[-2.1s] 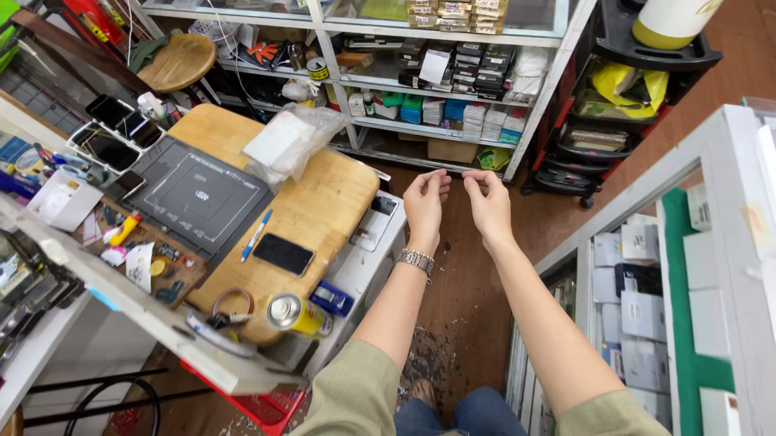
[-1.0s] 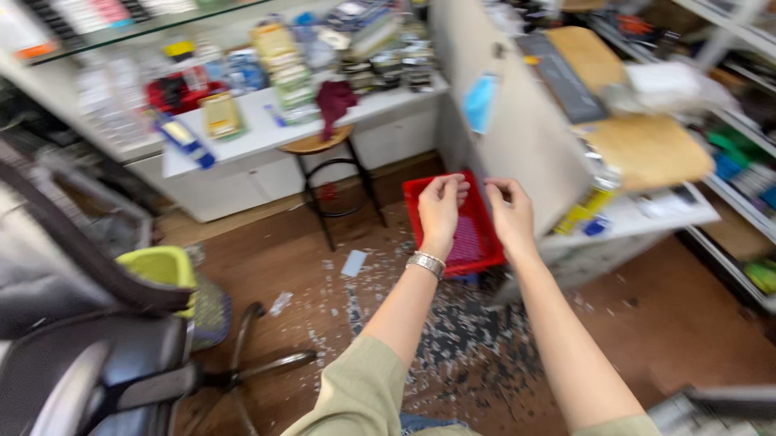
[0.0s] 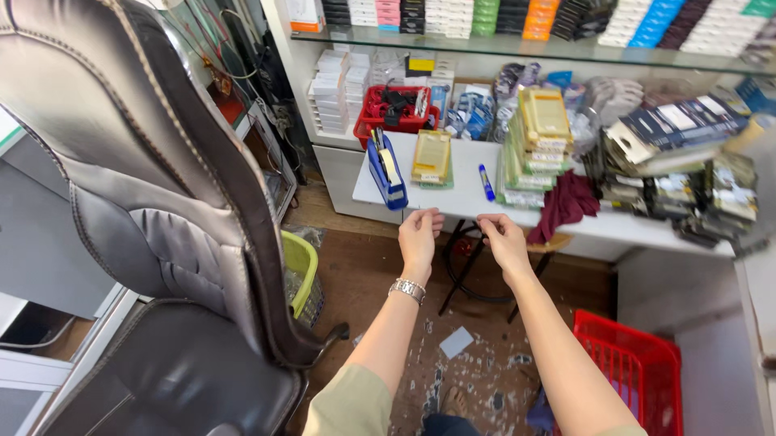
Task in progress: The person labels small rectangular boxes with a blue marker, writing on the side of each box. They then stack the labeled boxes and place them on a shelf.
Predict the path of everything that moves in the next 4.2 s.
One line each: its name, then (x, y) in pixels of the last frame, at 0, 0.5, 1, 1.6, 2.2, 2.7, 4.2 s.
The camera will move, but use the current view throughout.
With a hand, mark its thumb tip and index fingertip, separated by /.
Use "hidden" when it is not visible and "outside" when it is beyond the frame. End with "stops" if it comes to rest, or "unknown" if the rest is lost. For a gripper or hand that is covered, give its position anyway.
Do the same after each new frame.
yellow labeled box: (432, 155) (432, 155) (432, 158) (450, 136) (466, 140) (498, 145) outside
pink-edged labeled flat box: hidden hidden hidden (427, 161) (447, 120) (493, 116) outside
left hand: (428, 215)/(437, 212) (411, 159)/(404, 160) (416, 151)/(407, 150) (419, 180)/(406, 174) (438, 140)/(439, 139) (479, 145)/(473, 135) outside
right hand: (483, 222)/(479, 219) (462, 171)/(458, 171) (446, 169)/(446, 175) (470, 143)/(468, 146) (476, 146)/(473, 148) (511, 143)/(512, 151) outside

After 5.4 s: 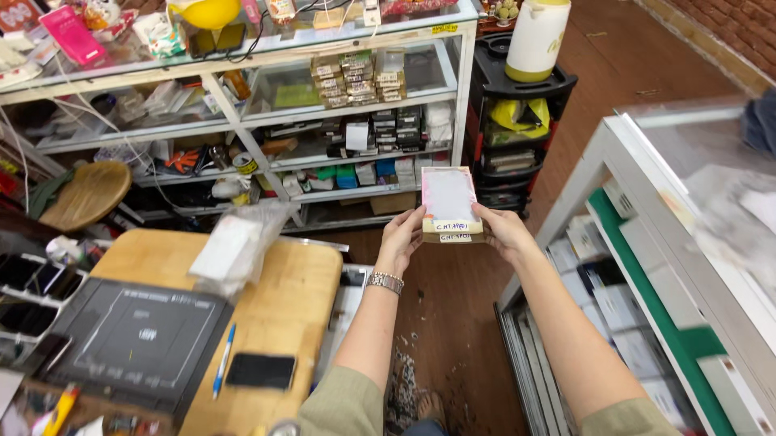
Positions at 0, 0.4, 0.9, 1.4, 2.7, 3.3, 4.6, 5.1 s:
yellow labeled box: (453, 220) (443, 141) (425, 102) (407, 90) (408, 71) (408, 71) hidden hidden
pink-edged labeled flat box: (450, 199) (441, 119) (423, 83) (405, 76) (407, 63) (407, 63) hidden hidden
left hand: (422, 209)/(418, 210) (418, 137)/(411, 140) (405, 109)/(404, 111) (383, 103)/(384, 101) (399, 134)/(400, 132) (389, 207)/(391, 203) outside outside
right hand: (474, 207)/(468, 215) (462, 131)/(457, 141) (442, 100)/(439, 107) (422, 83)/(423, 81) (424, 115)/(422, 117) (413, 200)/(414, 194) outside outside

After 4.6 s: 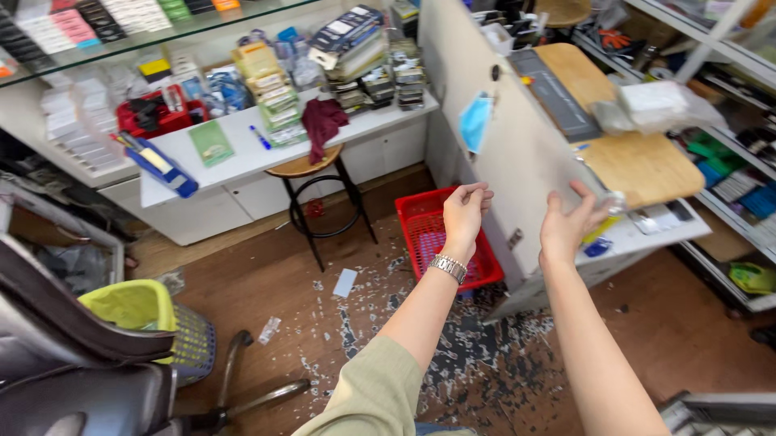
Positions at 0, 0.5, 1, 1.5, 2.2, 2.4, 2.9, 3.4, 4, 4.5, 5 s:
yellow labeled box: (258, 63) (258, 63) (258, 63) (258, 63) (249, 54) (240, 64) (239, 122) (234, 106) stops
pair of white-topped labeled boxes: hidden hidden hidden hidden hidden (258, 58) (258, 58) (258, 58) (259, 60) (269, 71) (266, 60)
green labeled flat box: hidden hidden hidden hidden hidden hidden hidden hidden (296, 122) (296, 122) (274, 100)
left hand: (479, 190)/(486, 187) (350, 164)/(357, 160) (280, 128)/(286, 125) (261, 111)/(265, 111) (259, 95)/(265, 100) (246, 99)/(252, 103) (251, 153)/(250, 157) (264, 113)/(267, 116) (267, 97)/(278, 106) (270, 109)/(280, 116) (262, 89)/(270, 99)
right hand: (548, 194)/(569, 183) (374, 155)/(380, 146) (316, 113)/(316, 110) (308, 95)/(310, 96) (288, 65)/(290, 75) (277, 66)/(281, 74) (266, 77)/(266, 85) (305, 79)/(309, 85) (292, 74)/(300, 90) (299, 95)/(303, 102) (295, 89)/(296, 94)

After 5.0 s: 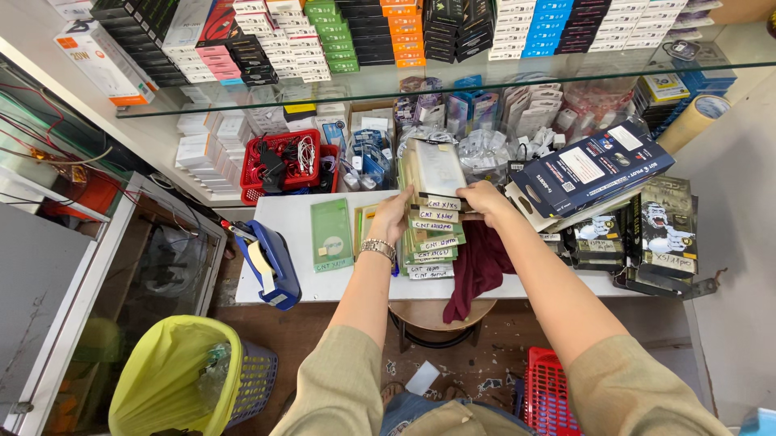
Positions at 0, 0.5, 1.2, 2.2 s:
green labeled flat box: (424, 213) (394, 197) (378, 231) (368, 225)
yellow-green labeled flat box: (434, 241) (434, 241) (434, 241) (414, 198)
left hand: (411, 186)/(417, 193) (385, 195)/(380, 198) (370, 232)/(357, 229) (413, 203)/(407, 203)
right hand: (457, 192)/(454, 196) (454, 187)/(451, 185) (477, 190)/(472, 184) (473, 188)/(466, 184)

